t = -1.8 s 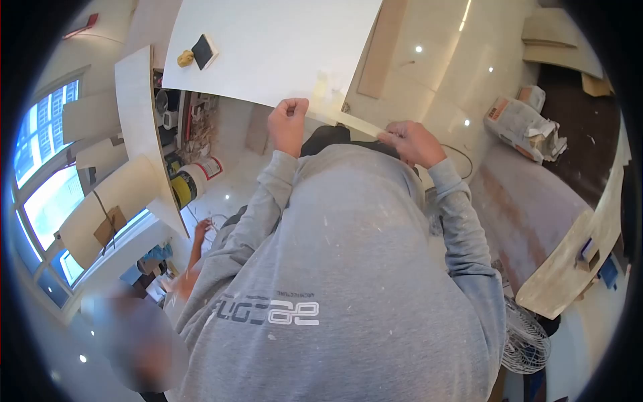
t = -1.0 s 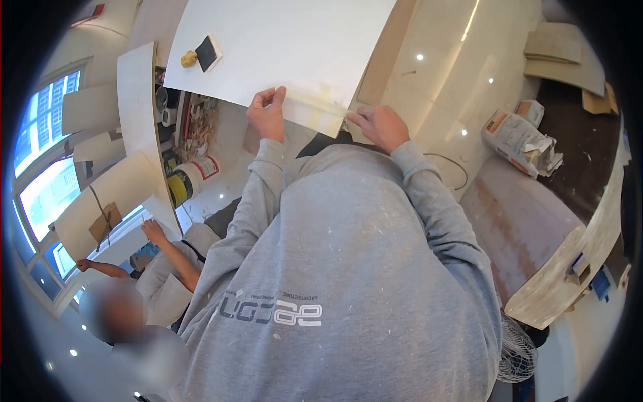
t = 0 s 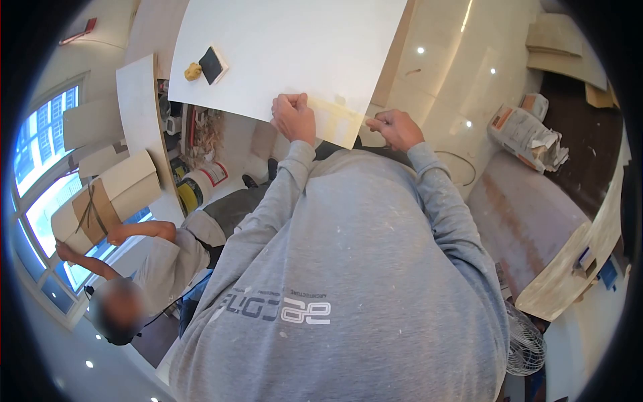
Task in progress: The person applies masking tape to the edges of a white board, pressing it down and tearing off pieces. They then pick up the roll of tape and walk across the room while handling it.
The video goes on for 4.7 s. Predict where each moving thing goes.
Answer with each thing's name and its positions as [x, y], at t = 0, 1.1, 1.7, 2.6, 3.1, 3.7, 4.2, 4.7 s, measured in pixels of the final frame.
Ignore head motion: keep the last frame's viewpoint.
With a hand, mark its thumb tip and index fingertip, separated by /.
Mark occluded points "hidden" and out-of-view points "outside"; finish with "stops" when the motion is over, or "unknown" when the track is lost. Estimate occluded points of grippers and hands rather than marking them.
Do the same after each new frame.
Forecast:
roll of masking tape: [380, 125] [417, 144] [442, 158] [456, 168] hidden hidden hidden [484, 99]
left hand: [305, 96]/[297, 101] [345, 143]/[343, 112] [353, 133]/[353, 128] [357, 156]/[352, 140] [339, 166]/[347, 149] [355, 157]/[353, 132] [364, 165]/[361, 115] [356, 155]/[357, 109]
right hand: [368, 121]/[376, 131] [412, 143]/[415, 147] [436, 150]/[438, 162] [442, 151]/[445, 159] [431, 153]/[434, 158] [439, 149]/[448, 156] [471, 120]/[474, 131] [474, 65]/[468, 76]

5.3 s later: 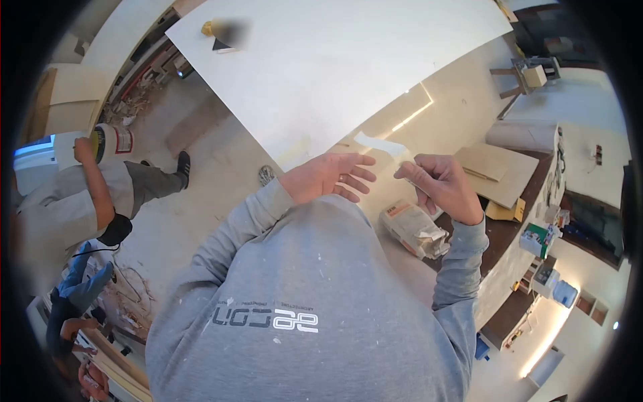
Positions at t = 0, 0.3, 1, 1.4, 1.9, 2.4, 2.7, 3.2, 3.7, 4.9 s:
roll of masking tape: [414, 169] [399, 189] [366, 188] [342, 189] [328, 178] [323, 171] stops
left hand: [359, 161]/[372, 161] [345, 124]/[355, 130] [312, 135]/[309, 127] [284, 147]/[281, 146] [283, 127]/[279, 124] [282, 123]/[279, 121] [282, 121]/[280, 123] [279, 118]/[275, 114] [282, 118]/[285, 111] [310, 156]/[286, 125]
right hand: [404, 166]/[402, 182] [393, 187]/[396, 202] [364, 185]/[364, 189] [336, 184]/[341, 194] [317, 167]/[324, 186] [312, 159]/[319, 180] stops

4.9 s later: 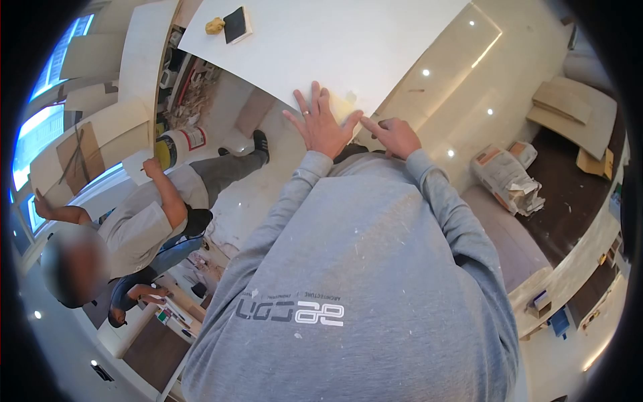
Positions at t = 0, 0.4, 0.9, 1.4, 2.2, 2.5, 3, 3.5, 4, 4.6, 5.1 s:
roll of masking tape: [379, 125] [388, 134] [382, 134] [374, 121] [372, 121] [372, 121] [371, 121] [370, 123] [385, 135] [392, 137] [403, 141]
left hand: [360, 116]/[324, 90] [363, 119]/[323, 90] [365, 119]/[323, 91] [364, 118]/[324, 90] [338, 128]/[339, 101] [329, 107]/[318, 83] [344, 115]/[317, 81] [358, 131]/[342, 94] [370, 136]/[345, 97] [371, 127]/[347, 96] unknown
right hand: [364, 120]/[380, 142] [380, 130]/[387, 144] [378, 132]/[382, 138] [361, 118]/[357, 120] [362, 118]/[360, 121] [362, 118]/[360, 121] [361, 117]/[361, 123] [360, 124]/[359, 121] [381, 150]/[380, 119] [383, 148]/[389, 123] [395, 158]/[404, 129]

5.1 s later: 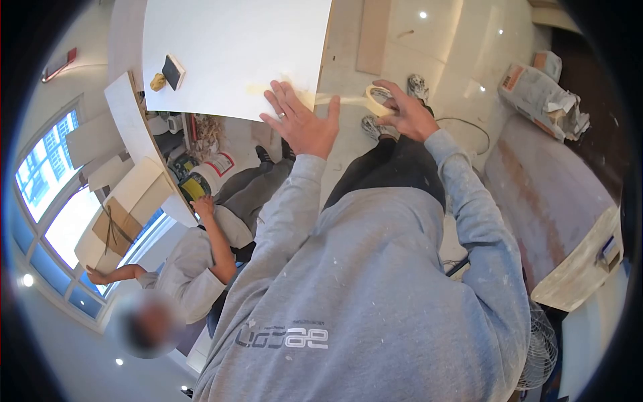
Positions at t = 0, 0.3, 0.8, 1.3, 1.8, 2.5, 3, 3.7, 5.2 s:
roll of masking tape: [381, 98] [382, 100] [380, 98] [372, 100] [365, 96] [363, 95] [380, 98] [381, 104] [291, 17]
right hand: [380, 123]/[378, 84] [380, 124]/[379, 88] [377, 120]/[376, 88] [368, 111]/[354, 88] [356, 99]/[354, 94] [352, 97]/[354, 100] [366, 100]/[367, 102] [372, 104]/[373, 105] [395, 76]/[392, 71]

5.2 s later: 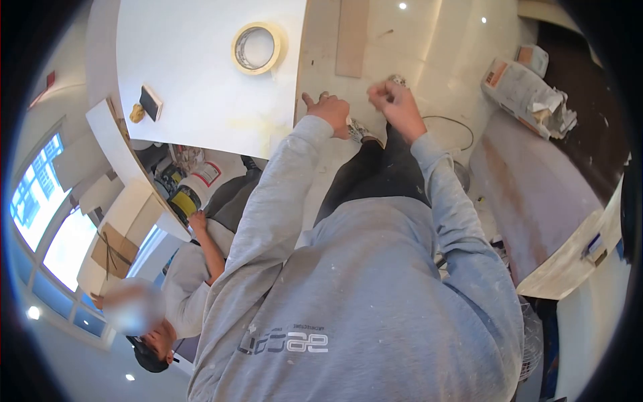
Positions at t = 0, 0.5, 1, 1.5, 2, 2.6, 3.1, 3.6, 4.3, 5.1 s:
left hand: [342, 136]/[341, 117] [345, 141]/[341, 119] [287, 137]/[271, 125] [296, 139]/[260, 130] [300, 134]/[262, 127] [278, 134]/[266, 132] [220, 122]/[210, 126] [251, 159]/[276, 137] [273, 145]/[287, 122] [251, 139]/[262, 121]
right hand: [372, 98]/[369, 92] [349, 124]/[352, 127] [343, 124]/[345, 125] [310, 108]/[311, 110] [290, 101]/[290, 96] [285, 110]/[283, 100] [288, 120]/[287, 109] [290, 123]/[289, 114] [308, 113]/[306, 109] [349, 114]/[350, 115]

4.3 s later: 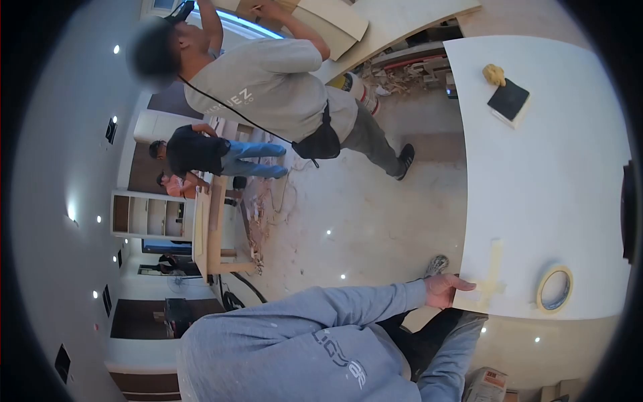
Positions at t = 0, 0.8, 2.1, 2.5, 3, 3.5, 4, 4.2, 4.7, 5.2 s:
roll of masking tape: [554, 287] [554, 287] [554, 287] [554, 287] [554, 287] [554, 287] [554, 287] [554, 287] [543, 336] [512, 401]
left hand: [472, 287]/[484, 283] [477, 259]/[487, 257] [487, 244]/[494, 241] [486, 247]/[493, 243] [480, 280]/[492, 279] [479, 272]/[489, 272] [490, 286]/[488, 260] [491, 284]/[485, 260] [488, 279]/[473, 247] outside
right hand: [479, 277]/[481, 269] [476, 312]/[474, 310] [507, 367]/[505, 366] [531, 307]/[526, 301] [525, 332]/[522, 321] [530, 350]/[520, 343] [481, 329]/[491, 330] [498, 324]/[510, 321] [525, 359]/[532, 352] outside

